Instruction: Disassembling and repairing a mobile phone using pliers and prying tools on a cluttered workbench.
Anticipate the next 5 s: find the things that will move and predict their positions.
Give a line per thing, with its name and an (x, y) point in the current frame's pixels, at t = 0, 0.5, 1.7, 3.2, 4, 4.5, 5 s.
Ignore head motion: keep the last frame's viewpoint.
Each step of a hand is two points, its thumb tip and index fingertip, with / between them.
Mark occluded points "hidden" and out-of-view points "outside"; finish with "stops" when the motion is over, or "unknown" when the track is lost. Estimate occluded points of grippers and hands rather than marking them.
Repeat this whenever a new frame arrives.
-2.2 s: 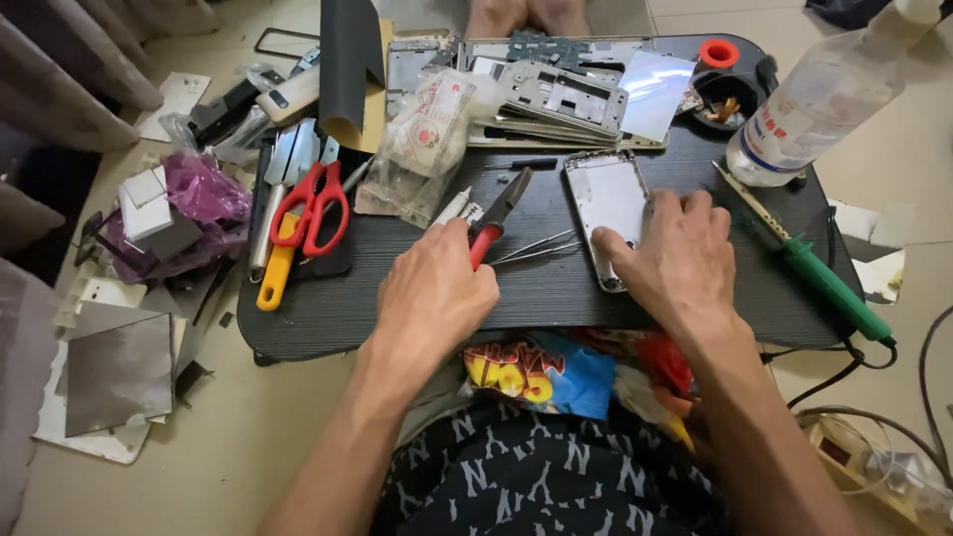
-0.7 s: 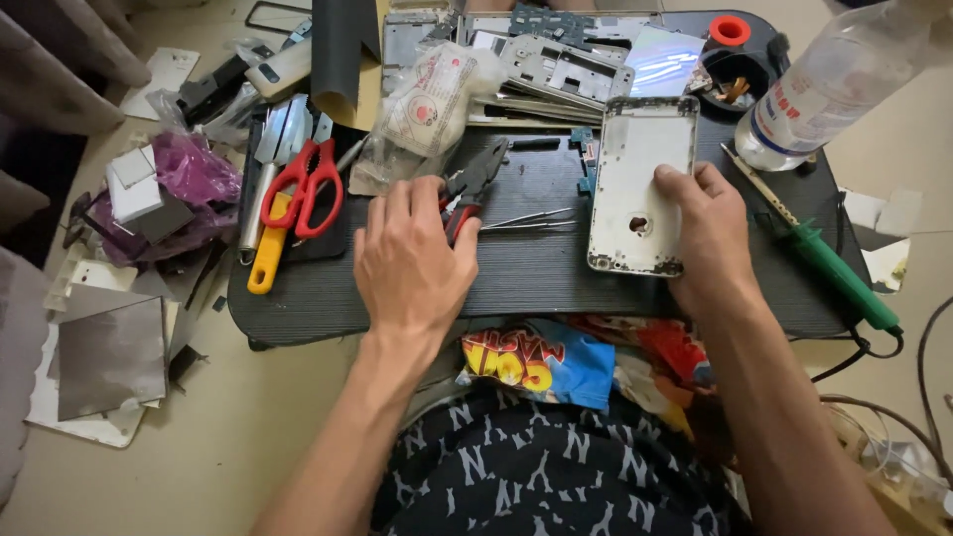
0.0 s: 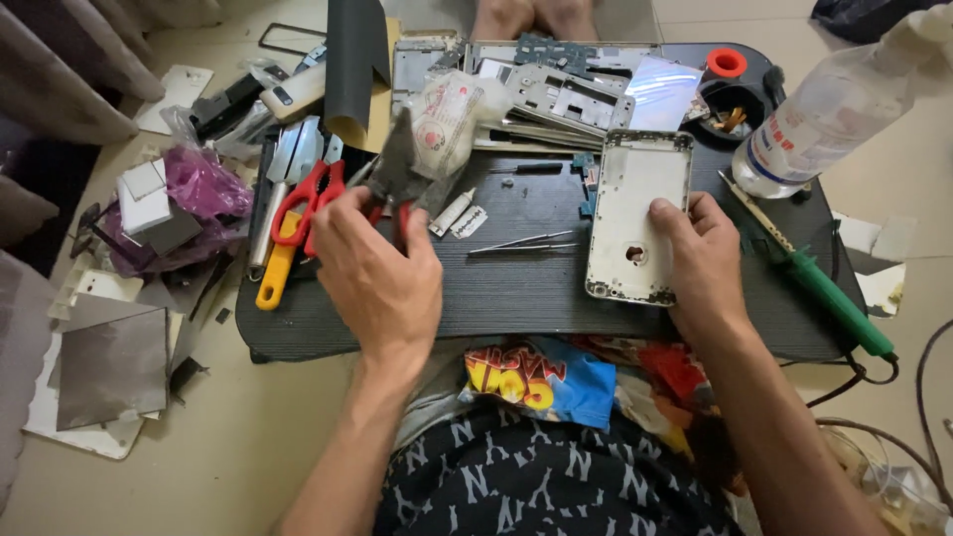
red and black pliers: (392, 186) (389, 202) (391, 227) stops
silver phone back housing: (640, 217) (659, 212) (657, 186) (664, 185) (660, 188) stops
metal tweezers: (523, 244) (523, 244) (552, 272) (547, 266) (545, 269) (545, 271) (540, 265)
left hand: (419, 214)/(364, 188) (408, 227)/(372, 189) (557, 275)/(560, 263) (555, 273)/(571, 245) (552, 274)/(566, 254) (554, 273)/(565, 257) (546, 270)/(554, 261)
right hand: (657, 204)/(660, 214) (656, 211)/(677, 205) (727, 156)/(633, 140) (731, 171)/(615, 169) (714, 182)/(616, 160) (697, 188)/(611, 170) (691, 189)/(606, 171)

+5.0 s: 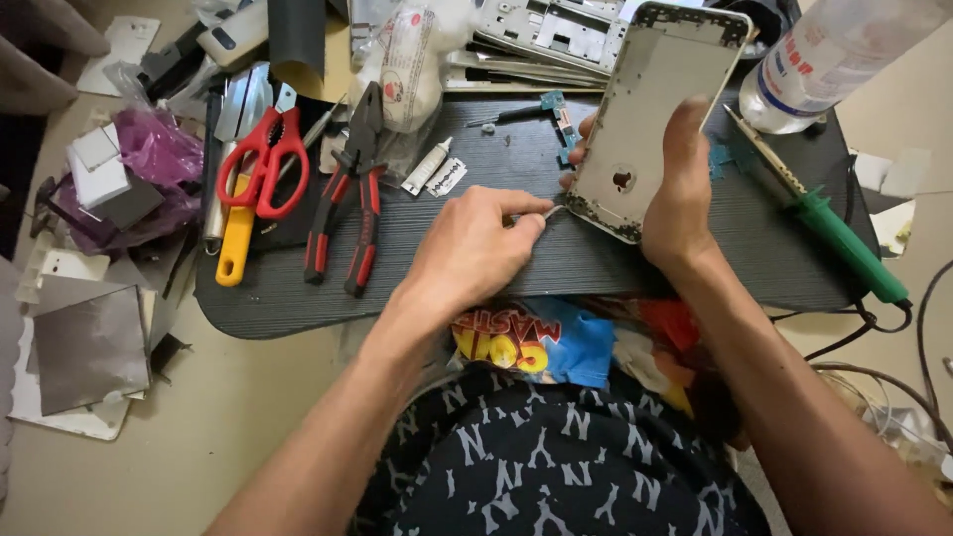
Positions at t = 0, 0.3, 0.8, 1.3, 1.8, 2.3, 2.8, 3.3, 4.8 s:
metal tweezers: (518, 219) (518, 217) (522, 225) (523, 227) (522, 228) (521, 228) (526, 236) (531, 229) (529, 218)
left hand: (532, 223)/(543, 213) (534, 220)/(550, 208) (535, 225)/(549, 200) (530, 228)/(545, 213) (530, 232)/(548, 212) (533, 230)/(553, 214) (537, 235)/(547, 208) (543, 226)/(524, 241) (556, 214)/(529, 242)
right hand: (697, 114)/(596, 103) (699, 113)/(615, 79) (686, 112)/(593, 101) (695, 96)/(583, 132) (684, 92)/(580, 128) (676, 93)/(577, 131) (673, 92)/(577, 126) (667, 120)/(588, 120) (704, 85)/(592, 84)

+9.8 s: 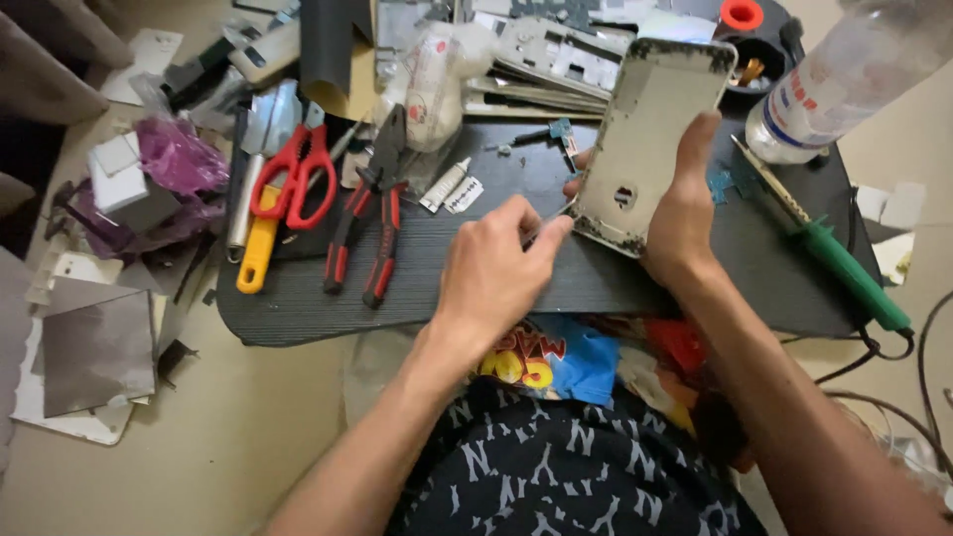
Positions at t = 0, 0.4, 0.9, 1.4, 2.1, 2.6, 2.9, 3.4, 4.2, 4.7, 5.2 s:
metal tweezers: (535, 232) (535, 199) (508, 202) (509, 204) (509, 202) (508, 204) (507, 204) (507, 204) (507, 198) (502, 200) (502, 204)
left hand: (560, 224)/(530, 253) (557, 201)/(551, 180) (546, 198)/(538, 190) (542, 197)/(534, 205) (543, 196)/(535, 202) (544, 201)/(533, 207) (545, 198)/(537, 200) (544, 198)/(534, 205) (545, 192)/(536, 202) (542, 199)/(529, 205) (539, 200)/(532, 204)
right hand: (713, 127)/(608, 119) (695, 100)/(624, 105) (702, 110)/(602, 104) (697, 109)/(600, 108) (693, 107)/(597, 110) (692, 109)/(599, 115) (692, 109)/(596, 114) (693, 108)/(592, 118) (696, 116)/(591, 124) stops

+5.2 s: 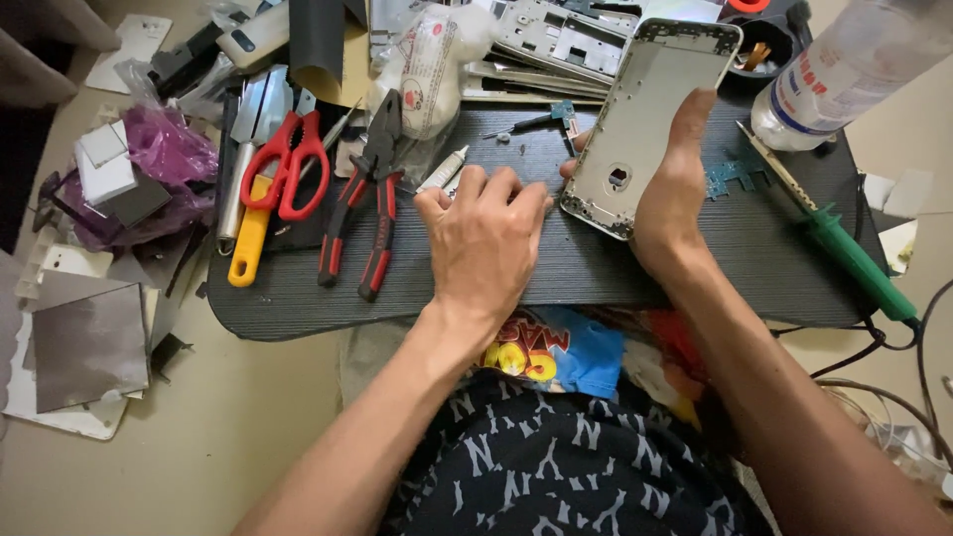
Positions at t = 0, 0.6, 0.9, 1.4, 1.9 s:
silver phone back housing: (649, 128) (650, 127) (649, 129) (637, 128) (627, 123)
metal tweezers: (502, 195) (502, 198) (516, 209) stops
left hand: (541, 191)/(533, 195) (544, 194)/(533, 189) (539, 208)/(531, 192) (542, 206)/(525, 225) (549, 214)/(525, 222)
right hand: (709, 108)/(597, 110) (710, 107)/(597, 111) (708, 109)/(597, 112) (694, 92)/(613, 93) (671, 85)/(612, 89)

